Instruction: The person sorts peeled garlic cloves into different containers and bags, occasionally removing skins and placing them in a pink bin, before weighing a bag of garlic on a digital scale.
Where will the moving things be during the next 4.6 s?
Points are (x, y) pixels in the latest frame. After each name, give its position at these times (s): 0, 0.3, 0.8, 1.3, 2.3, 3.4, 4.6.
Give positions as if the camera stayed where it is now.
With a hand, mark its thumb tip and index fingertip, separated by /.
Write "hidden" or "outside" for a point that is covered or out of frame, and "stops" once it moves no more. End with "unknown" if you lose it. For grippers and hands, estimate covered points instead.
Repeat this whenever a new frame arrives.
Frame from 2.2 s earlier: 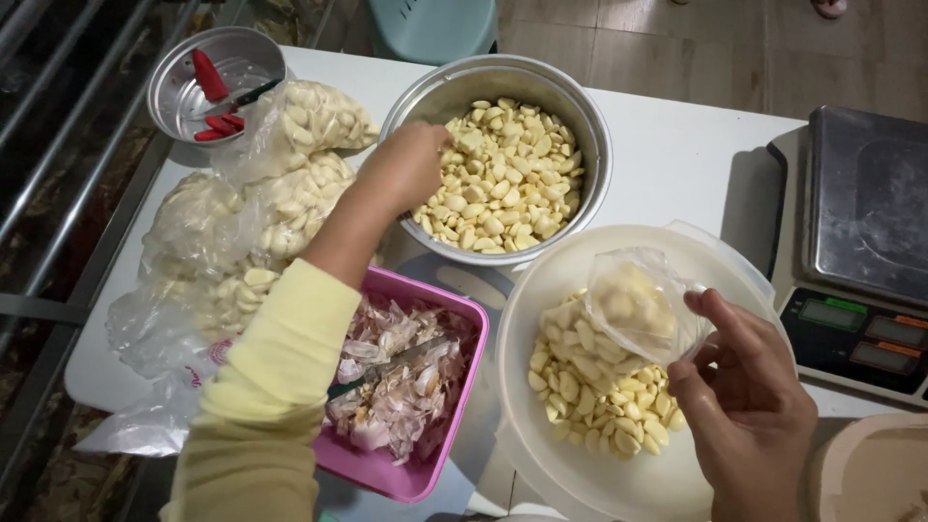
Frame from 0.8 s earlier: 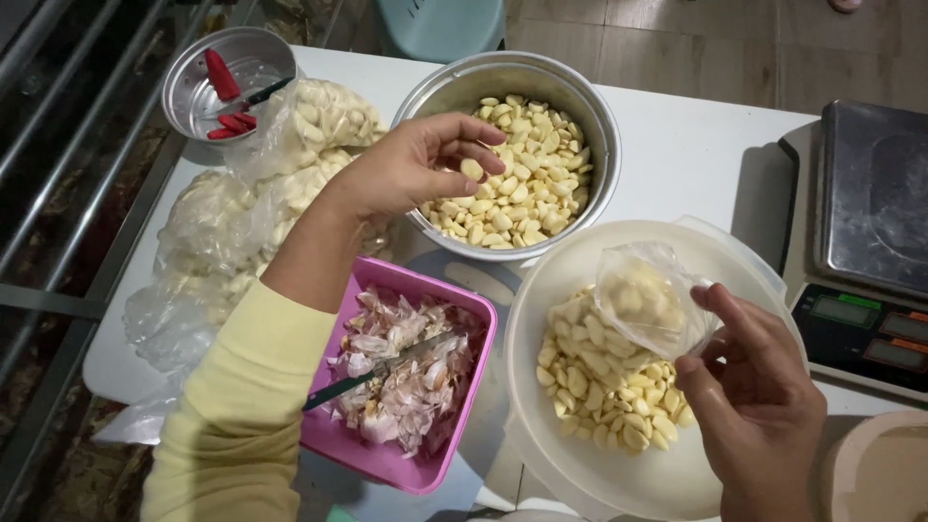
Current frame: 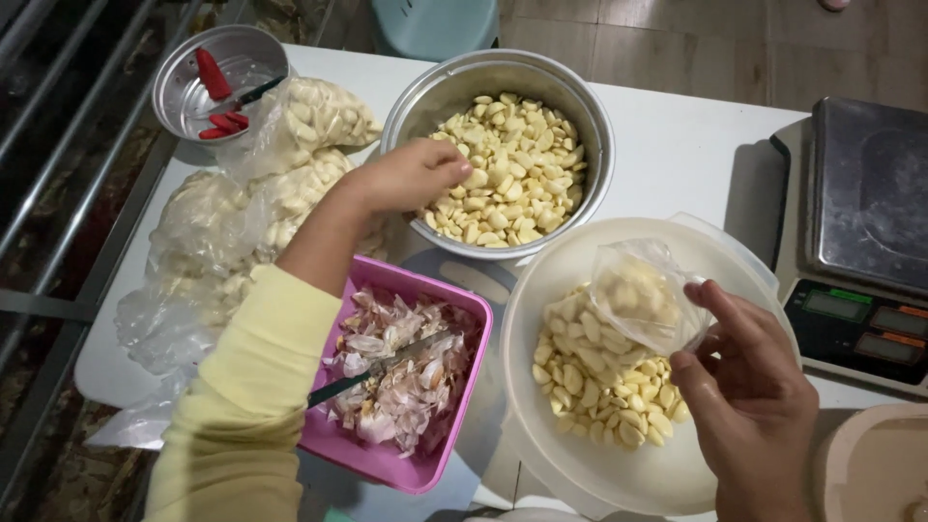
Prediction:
handful of peeled garlic cloves: (465, 170) (473, 170) (455, 165) hidden hidden hidden (493, 201)
left hand: (470, 167)/(464, 186) (469, 164)/(478, 181) (456, 138)/(479, 155) (505, 187)/(514, 176) (499, 159)/(491, 170) (512, 165)/(504, 170) (512, 213)/(521, 205)

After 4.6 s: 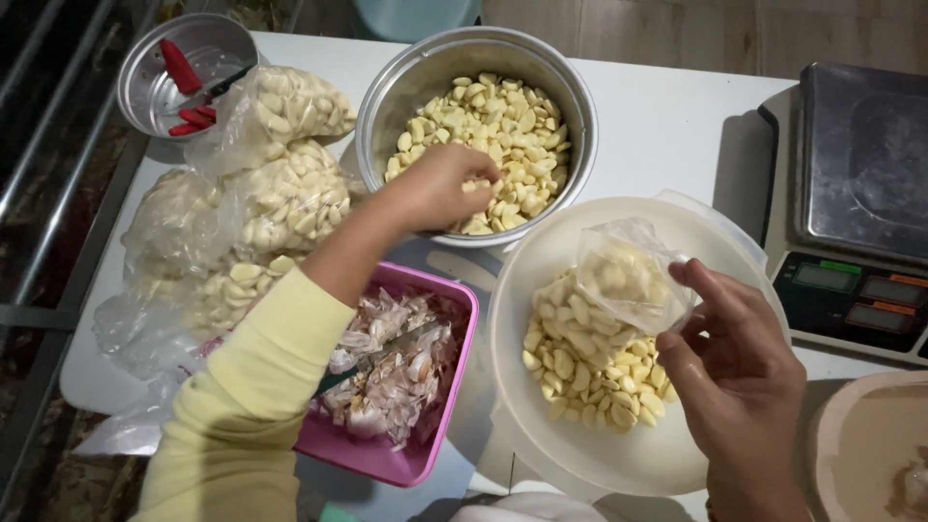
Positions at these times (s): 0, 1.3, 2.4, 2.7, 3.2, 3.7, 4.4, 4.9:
clear plastic bag of peeled garlic: (610, 294) (642, 290) (627, 285) stops
handful of peeled garlic cloves: (473, 184) (628, 273) hidden hidden hidden hidden hidden hidden
left hand: (492, 196)/(502, 187) (655, 317)/(645, 251) (470, 132)/(484, 110) (519, 196)/(544, 186) (454, 144)/(475, 131) (502, 208)/(520, 206) (484, 160)/(498, 160) (481, 194)/(488, 196)
right hand: (665, 336)/(692, 261) (672, 341)/(705, 258) (705, 328)/(741, 255) (699, 331)/(736, 258) stops

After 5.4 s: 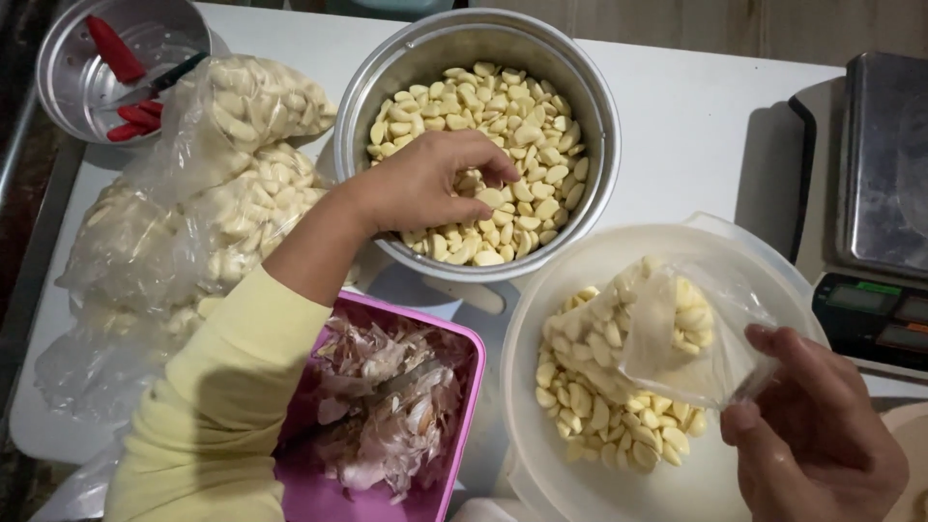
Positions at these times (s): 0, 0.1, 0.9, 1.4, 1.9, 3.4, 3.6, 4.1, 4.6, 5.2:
clear plastic bag of peeled garlic: (652, 334) (652, 334) (652, 336) (652, 335) (650, 336) (647, 331) (647, 329) (651, 327) (743, 394) (783, 479)
handful of peeled garlic cloves: (470, 183) (468, 181) (470, 178) (458, 153) hidden (553, 203) (533, 175) (561, 195) (685, 332) hidden
left hand: (488, 211)/(511, 185) (487, 204)/(512, 186) (494, 194)/(491, 196) (482, 168)/(491, 159) (500, 225)/(509, 207) (556, 211)/(554, 205) (558, 194)/(563, 196) (599, 205)/(583, 207) (728, 350)/(743, 348) outside/(751, 421)
right hand: (728, 401)/(790, 331) (731, 400)/(783, 332) (730, 405)/(788, 340) (729, 403)/(784, 339) (726, 404)/(777, 337) (719, 400)/(758, 335) (719, 398)/(756, 332) (726, 388)/(748, 329) (747, 410)/(800, 362) (836, 463)/(913, 415)

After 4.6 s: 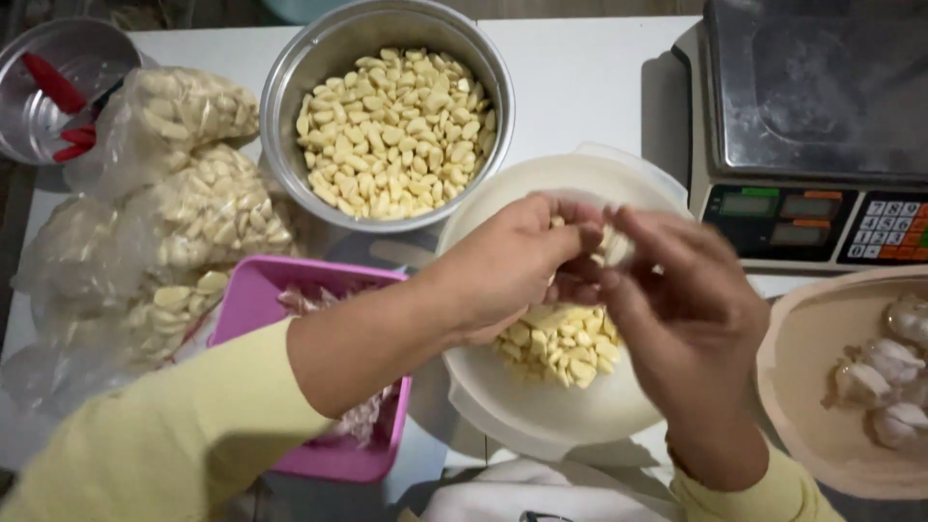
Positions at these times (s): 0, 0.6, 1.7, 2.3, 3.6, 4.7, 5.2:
clear plastic bag of peeled garlic: (597, 254) (605, 275) (580, 295) (533, 279) (824, 69) (826, 88) (827, 91)
left hand: (594, 231)/(611, 230) (633, 318)/(609, 276) (610, 293)/(594, 158) (552, 243)/(569, 234) (804, 24)/(794, 29) (769, 53)/(723, 47) (758, 63)/(681, 51)
right hand: (607, 270)/(628, 213) (655, 280)/(687, 219) (653, 255)/(614, 275) (688, 305)/(677, 225) outside outside outside

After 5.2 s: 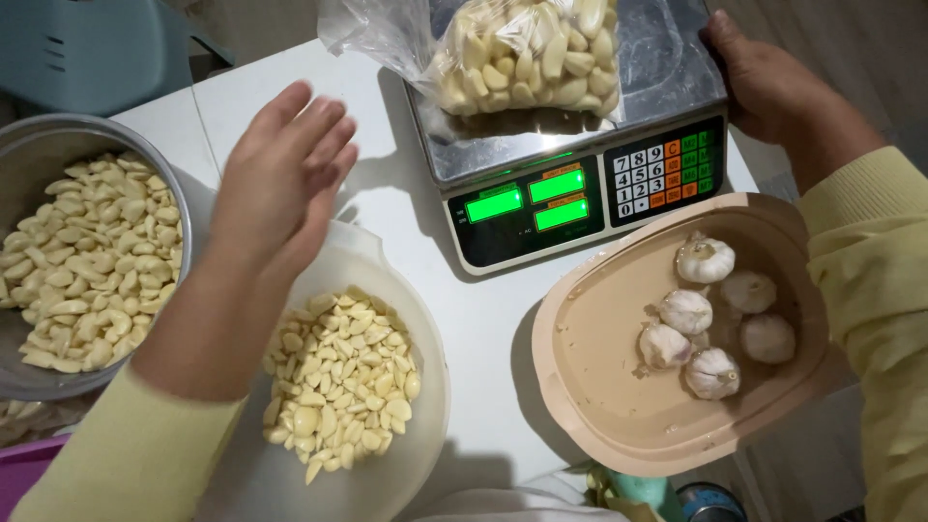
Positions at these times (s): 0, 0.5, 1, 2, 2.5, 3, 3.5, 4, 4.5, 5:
clear plastic bag of peeled garlic: (519, 58) (519, 58) (519, 58) (553, 50) (438, 91) (331, 128) (286, 219) (283, 233) (284, 220) (295, 215)
left hand: (330, 107)/(306, 93) (205, 275)/(134, 216) (265, 287)/(236, 232) (272, 314)/(228, 245) (276, 311)/(232, 241) (282, 316)/(236, 243) (257, 283)/(220, 222) (232, 259)/(268, 243) (228, 275)/(274, 245) (247, 284)/(267, 268)
right hand: (716, 13)/(681, 58) (718, 11)/(687, 57) (789, 22)/(747, 20) (432, 99)/(417, 19) unknown

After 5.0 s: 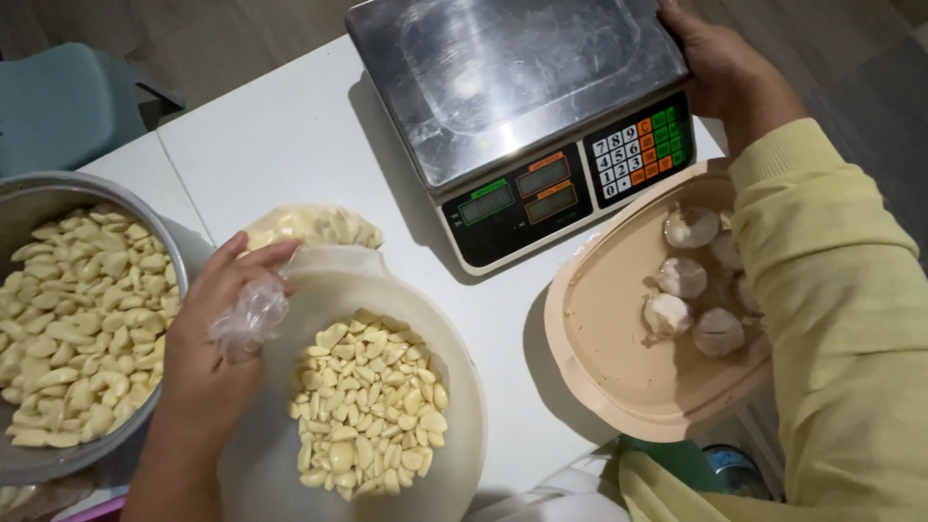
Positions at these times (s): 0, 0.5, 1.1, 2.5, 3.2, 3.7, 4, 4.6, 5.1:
clear plastic bag of peeled garlic: (307, 236) (309, 235) (308, 237) (310, 242) (264, 282) (259, 300) stops
left hand: (270, 313)/(288, 294) (257, 318)/(290, 296) (265, 306)/(288, 298) (258, 323)/(294, 288) (253, 307)/(238, 248) (263, 306)/(234, 239) (267, 310)/(265, 252) (273, 303)/(279, 249) (270, 303)/(277, 248)

